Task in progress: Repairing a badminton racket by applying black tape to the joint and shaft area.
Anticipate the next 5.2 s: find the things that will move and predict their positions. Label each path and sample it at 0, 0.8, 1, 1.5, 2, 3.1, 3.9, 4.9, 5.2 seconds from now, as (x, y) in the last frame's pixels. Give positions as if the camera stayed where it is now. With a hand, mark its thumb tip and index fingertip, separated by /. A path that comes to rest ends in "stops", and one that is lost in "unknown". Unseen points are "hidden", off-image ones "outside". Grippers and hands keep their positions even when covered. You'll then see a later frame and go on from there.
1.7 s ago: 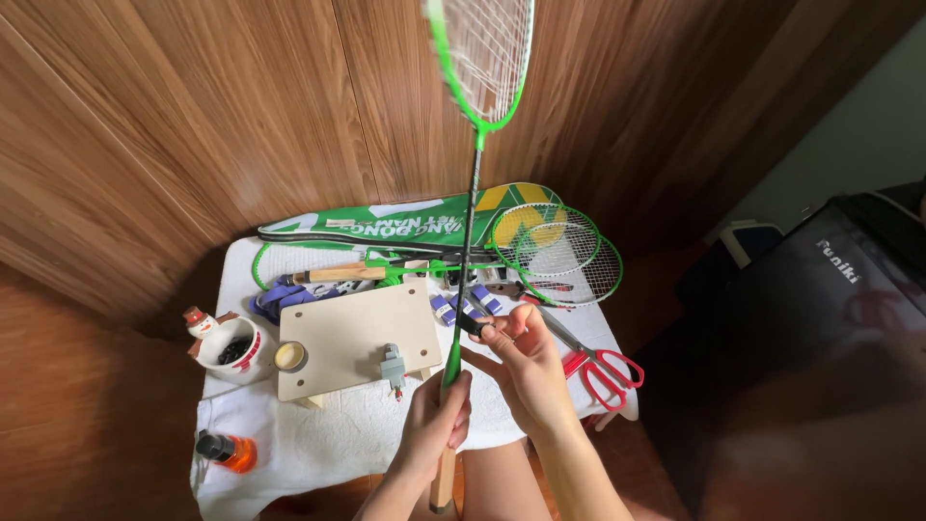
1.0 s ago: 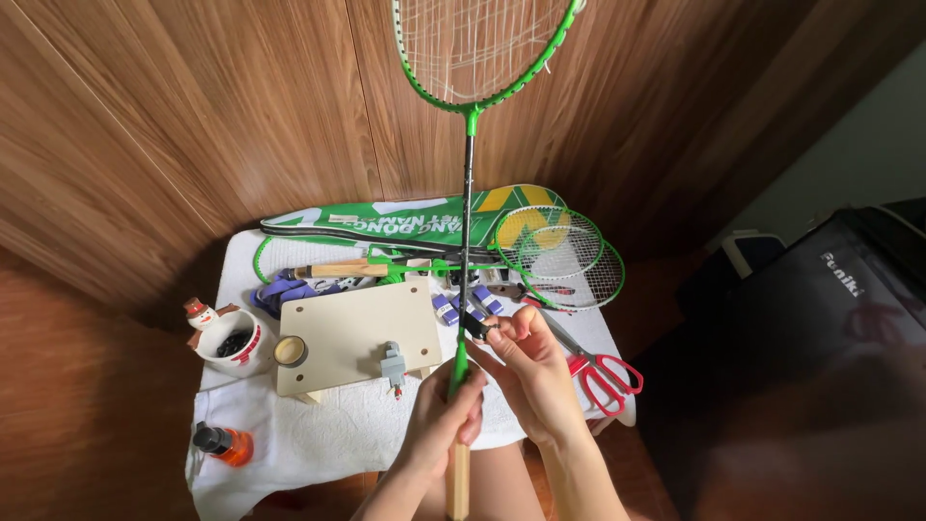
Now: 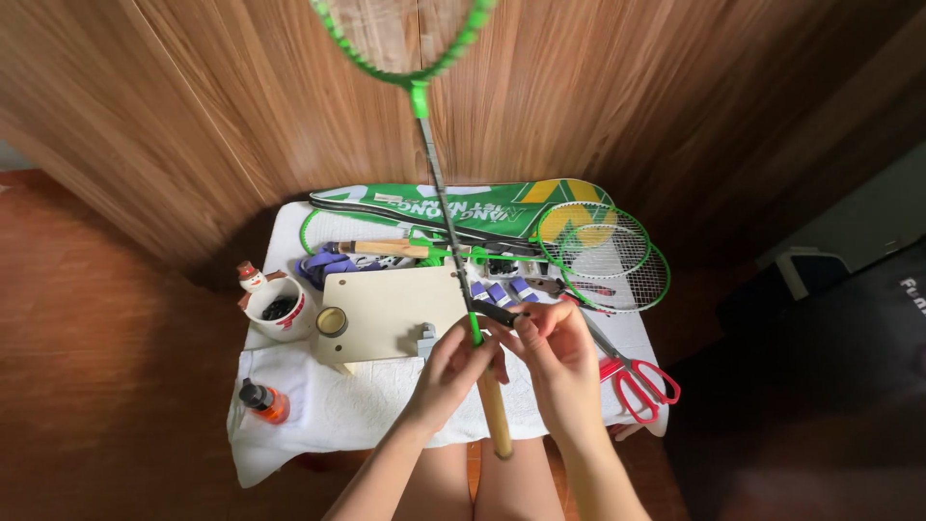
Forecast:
green and white badminton racket with broken strings: (427, 137) (509, 148) (522, 147) (481, 146) (527, 149) (538, 181) (505, 174) (546, 189) (535, 203)
left hand: (493, 342)/(501, 334) (477, 322)/(489, 329) (479, 319)/(487, 323) (471, 327)/(476, 336) (483, 336)/(488, 337) (503, 350)/(500, 345) (493, 346)/(490, 341) (490, 351)/(488, 337) (487, 354)/(483, 337)
right hand: (523, 324)/(538, 333) (519, 323)/(534, 333) (504, 335)/(520, 348) (507, 315)/(508, 284) (497, 315)/(495, 306) (516, 332)/(512, 326) (507, 325)/(502, 322) (497, 328)/(493, 319) (499, 332)/(495, 335)

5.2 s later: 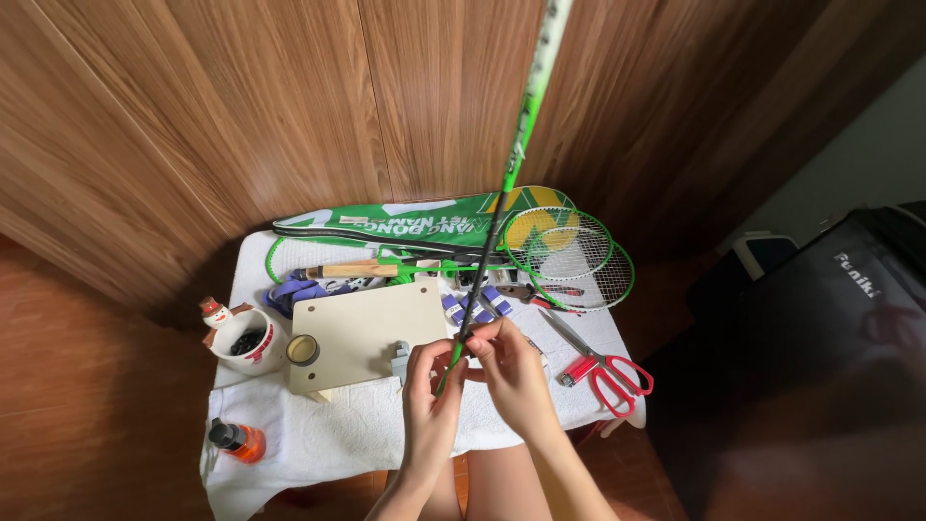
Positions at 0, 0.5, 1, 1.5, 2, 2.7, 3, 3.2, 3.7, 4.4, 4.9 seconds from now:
green and white badminton racket with broken strings: (499, 210) (495, 212) (456, 224) (447, 202) (468, 200) (446, 196) (470, 204) (484, 208) (429, 207) (414, 169) (420, 177)
strip of black tape: (466, 336) (467, 340) (461, 348) (466, 329) (470, 332) (471, 324) (467, 327) (467, 333) (459, 337) (441, 302) (440, 324)
left hand: (464, 363)/(459, 347) (464, 365)/(461, 348) (457, 362)/(454, 353) (464, 362)/(465, 339) (465, 361)/(467, 338) (465, 362)/(461, 324) (464, 363)/(458, 328) (466, 361)/(456, 321) (466, 357)/(457, 322) (451, 340)/(434, 300) (426, 360)/(450, 337)
right hand: (474, 340)/(471, 343) (477, 338)/(470, 339) (474, 347)/(465, 347) (476, 340)/(470, 329) (472, 348)/(471, 320) (480, 338)/(485, 308) (472, 337)/(470, 318) (476, 338)/(472, 330) (476, 340)/(473, 335) (440, 406)/(450, 356) (476, 353)/(495, 299)

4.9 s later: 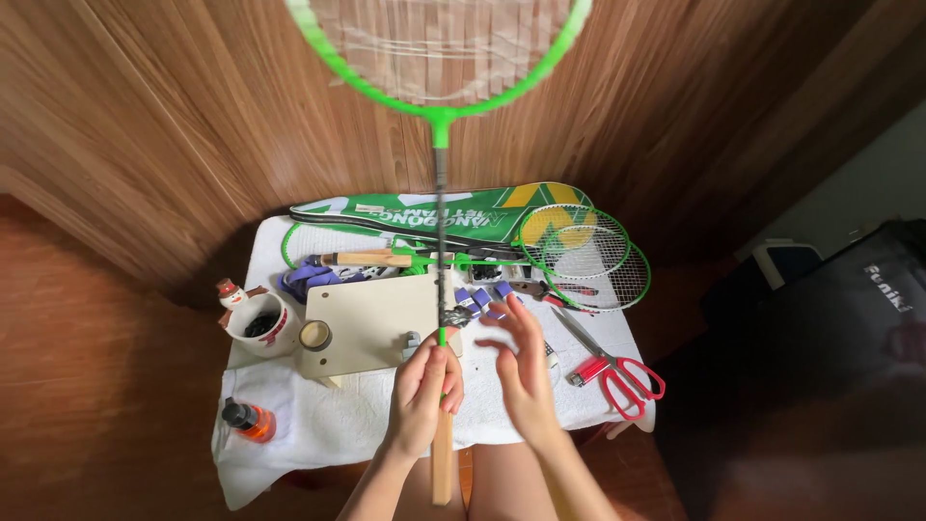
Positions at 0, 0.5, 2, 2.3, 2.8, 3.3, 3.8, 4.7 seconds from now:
green and white badminton racket with broken strings: (441, 169) (501, 181) (451, 197) (446, 206) (454, 201) (457, 213) (455, 215) (461, 209)
strip of black tape: (456, 317) (474, 320) (475, 327) (479, 330) (477, 323) (481, 326) (471, 325) (478, 338)
left hand: (441, 352)/(465, 331) (465, 357)/(466, 316) (462, 342)/(473, 346) (460, 346)/(465, 353) (459, 336)/(462, 341) (451, 341)/(475, 348) (460, 347)/(472, 353) (465, 351)/(480, 361)
right hand: (490, 348)/(511, 295) (477, 336)/(480, 315) (492, 340)/(499, 329) (502, 339)/(509, 327) (504, 331)/(502, 320) (492, 327)/(483, 323) (487, 335)/(496, 320) (486, 340)/(483, 328)

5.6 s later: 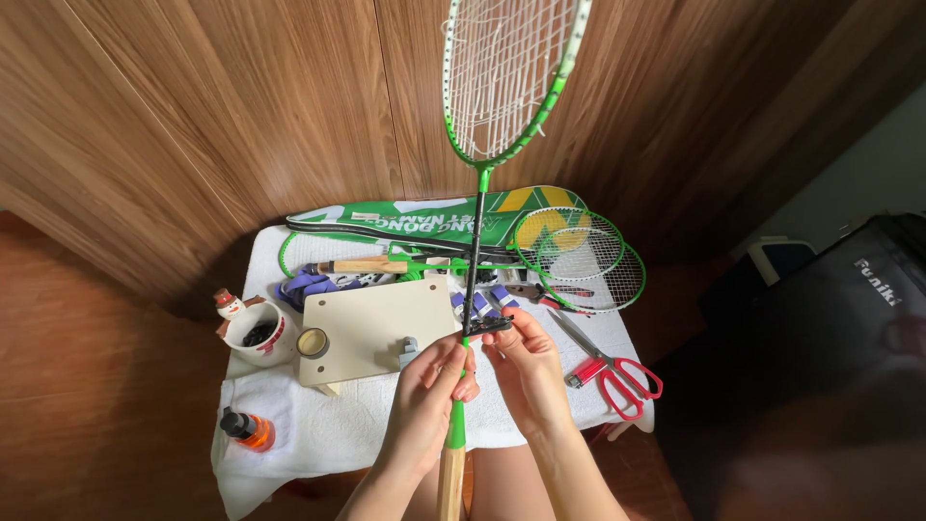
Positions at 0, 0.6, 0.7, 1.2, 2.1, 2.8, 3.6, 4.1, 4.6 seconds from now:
green and white badminton racket with broken strings: (479, 211) (478, 218) (480, 218) (449, 208) (469, 230) (477, 229) (449, 237) (448, 236) (459, 233)
strip of black tape: (491, 326) (487, 327) (485, 330) (468, 322) (479, 331) stops
left hand: (462, 352)/(477, 347) (466, 352)/(478, 336) (471, 353)/(483, 337) (459, 346)/(468, 327) (473, 353)/(473, 336) (484, 358)/(490, 334) (476, 355)/(478, 339) stops
right hand: (504, 328)/(502, 312) (499, 333)/(502, 330) (497, 336)/(494, 331) (509, 341)/(513, 311) (499, 328)/(496, 306) (511, 325)/(512, 311) (517, 320)/(529, 311) (516, 317)/(522, 307) (503, 322)/(493, 313)

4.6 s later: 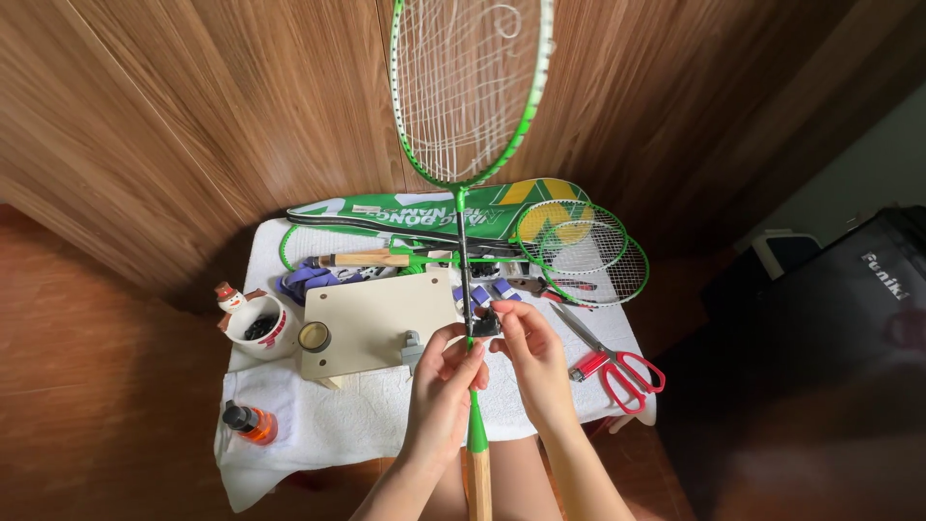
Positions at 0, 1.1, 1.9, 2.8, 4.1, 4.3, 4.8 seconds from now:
green and white badminton racket with broken strings: (462, 229) (464, 225) (476, 225) (448, 235) (459, 236) (462, 238) (477, 244)
strip of black tape: (486, 324) (481, 325) (477, 319) (465, 326) (469, 329) stops
left hand: (480, 346)/(479, 333) (474, 351)/(473, 332) (471, 354)/(466, 332) (465, 347)/(450, 309) (463, 351)/(467, 318) (463, 356)/(463, 324) (467, 359)/(443, 308)
right hand: (505, 317)/(495, 309) (500, 330)/(501, 319) (498, 325)/(484, 306) (477, 329)/(468, 325) (477, 335)/(472, 304) (464, 347)/(465, 311) (475, 341)/(467, 340)

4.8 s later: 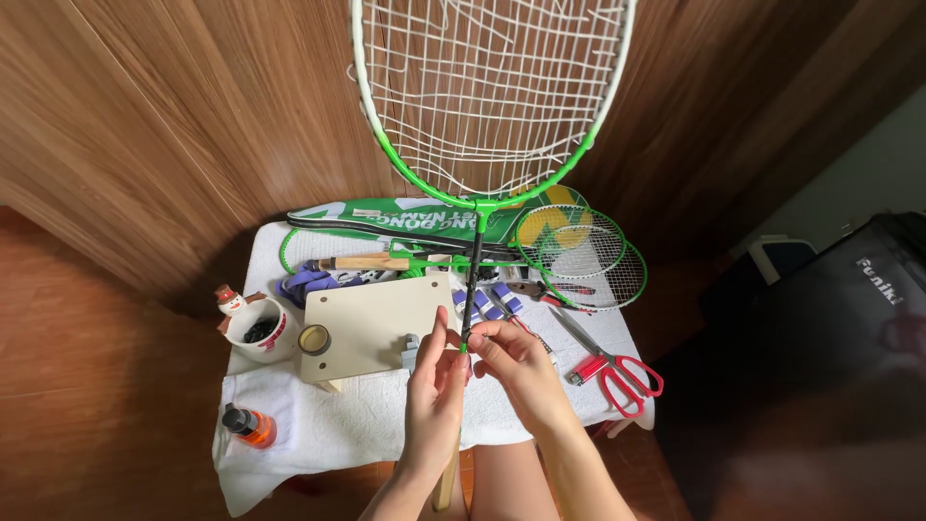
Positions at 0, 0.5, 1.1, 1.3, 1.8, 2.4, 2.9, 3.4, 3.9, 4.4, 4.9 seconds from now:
green and white badminton racket with broken strings: (477, 246) (482, 238) (494, 246) (506, 255) (476, 233) (468, 227) (471, 237) (448, 233) (479, 234) (487, 238) (488, 235)
strip of black tape: (469, 337) (478, 336) (479, 345) (482, 346) (476, 333) (467, 319) (476, 329) (481, 325) (496, 329) stops
left hand: (467, 361)/(444, 310) (475, 355)/(461, 307) (466, 351)/(470, 315) (471, 355)/(476, 318) (466, 352)/(469, 315) (468, 347)/(467, 311) (474, 356)/(469, 319) (478, 354)/(464, 313) (492, 360)/(491, 322) (487, 364)/(482, 326) (479, 359)/(479, 326)
right hand: (475, 343)/(468, 341) (489, 335)/(483, 332) (491, 332)/(476, 327) (491, 333)/(478, 332) (485, 328)/(477, 330) (478, 338)/(476, 306) (475, 340)/(476, 324) (485, 336)/(498, 308) (506, 335)/(522, 326) (510, 337)/(532, 334) (506, 340)/(505, 321)

